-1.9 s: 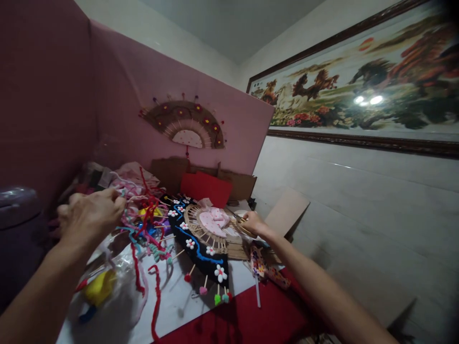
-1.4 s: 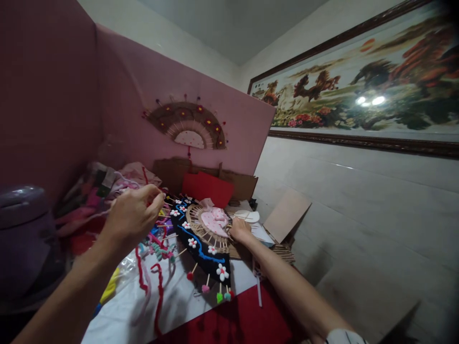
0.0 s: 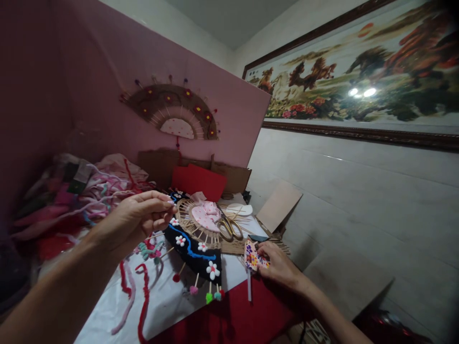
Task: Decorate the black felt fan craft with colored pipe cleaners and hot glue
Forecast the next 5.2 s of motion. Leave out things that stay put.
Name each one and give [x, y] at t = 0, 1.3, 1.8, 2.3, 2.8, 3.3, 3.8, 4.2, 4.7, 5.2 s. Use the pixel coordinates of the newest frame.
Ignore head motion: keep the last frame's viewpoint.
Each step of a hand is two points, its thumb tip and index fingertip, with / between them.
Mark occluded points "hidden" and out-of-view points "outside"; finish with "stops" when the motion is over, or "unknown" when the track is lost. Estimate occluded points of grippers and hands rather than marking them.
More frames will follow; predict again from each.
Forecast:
floral patterned hot glue gun: [252, 255] [234, 232] [231, 229] [230, 230] [230, 232] [229, 233] [230, 233] [231, 232] [229, 230] [227, 228]
small pale pink pipe cleaner piece: [173, 202] [198, 218] stops
left hand: [172, 206]/[170, 201] [194, 220]/[195, 211] [196, 221]/[197, 210] [197, 222]/[198, 214] [198, 223]/[199, 215] [199, 223]/[199, 215] [199, 225]/[201, 216] [196, 224]/[199, 215] stops
right hand: [263, 267]/[259, 259] [230, 248]/[227, 255] [222, 246]/[216, 243] [223, 245]/[214, 239] [222, 247]/[214, 227] [222, 245]/[213, 232] [222, 245]/[212, 239] [221, 245]/[211, 243] [220, 244]/[211, 236] [219, 241]/[211, 222]

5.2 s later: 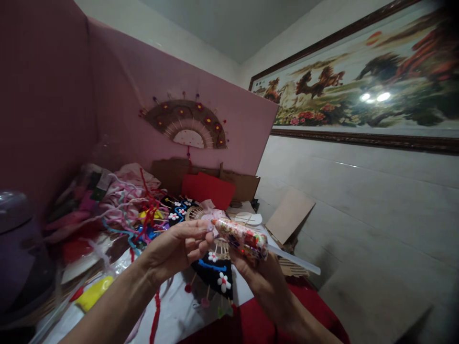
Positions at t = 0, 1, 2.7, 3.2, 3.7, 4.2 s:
floral patterned hot glue gun: [243, 239] [270, 238] [260, 256] stops
black felt fan craft: [212, 263] [212, 263] [212, 263] [193, 248] [194, 250] [201, 262]
small pale pink pipe cleaner piece: [211, 226] [201, 221] [174, 199] [158, 202] [144, 220] [145, 241]
left hand: [209, 233]/[210, 223] [196, 226]/[197, 215] [171, 205]/[173, 198] [158, 206]/[159, 200] [149, 222]/[145, 219] [155, 239]/[148, 241]
right hand: [232, 251]/[224, 231] [268, 249]/[266, 249] unknown

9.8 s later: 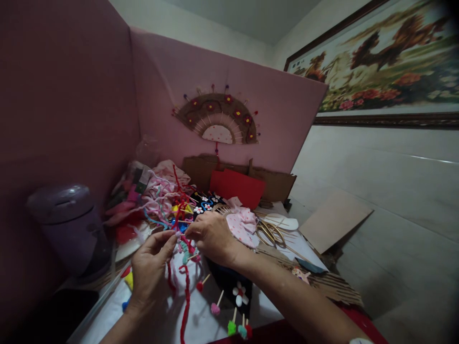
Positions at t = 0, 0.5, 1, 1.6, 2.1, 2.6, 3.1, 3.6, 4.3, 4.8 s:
left hand: [181, 235]/[174, 234] [183, 236]/[175, 235] [185, 237]/[176, 237] [185, 237]/[178, 237] [185, 237]/[176, 236] [162, 229]/[155, 230] [168, 233]/[164, 227] [158, 227]/[150, 225] [130, 219]/[131, 220] [163, 229]/[163, 223]

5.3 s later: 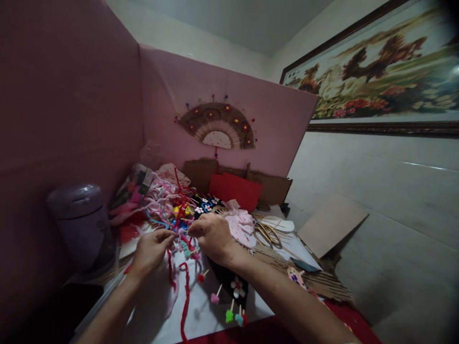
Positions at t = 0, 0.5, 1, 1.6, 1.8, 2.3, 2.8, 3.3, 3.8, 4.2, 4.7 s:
black felt fan craft: [226, 271] [226, 271] [225, 271] [225, 270] [225, 270] [225, 270] [227, 271] [227, 271] [227, 270] [229, 273] [219, 237]
left hand: [177, 235]/[178, 240] [153, 232]/[151, 245] unknown
right hand: [194, 232]/[188, 233] [195, 231]/[188, 232] [192, 231]/[188, 232] [193, 231]/[188, 231] [194, 231]/[187, 232] [195, 231]/[188, 232] [195, 230]/[187, 233] [195, 231]/[187, 233] [195, 231]/[187, 233] [193, 235]/[187, 236] [178, 276]/[169, 270]

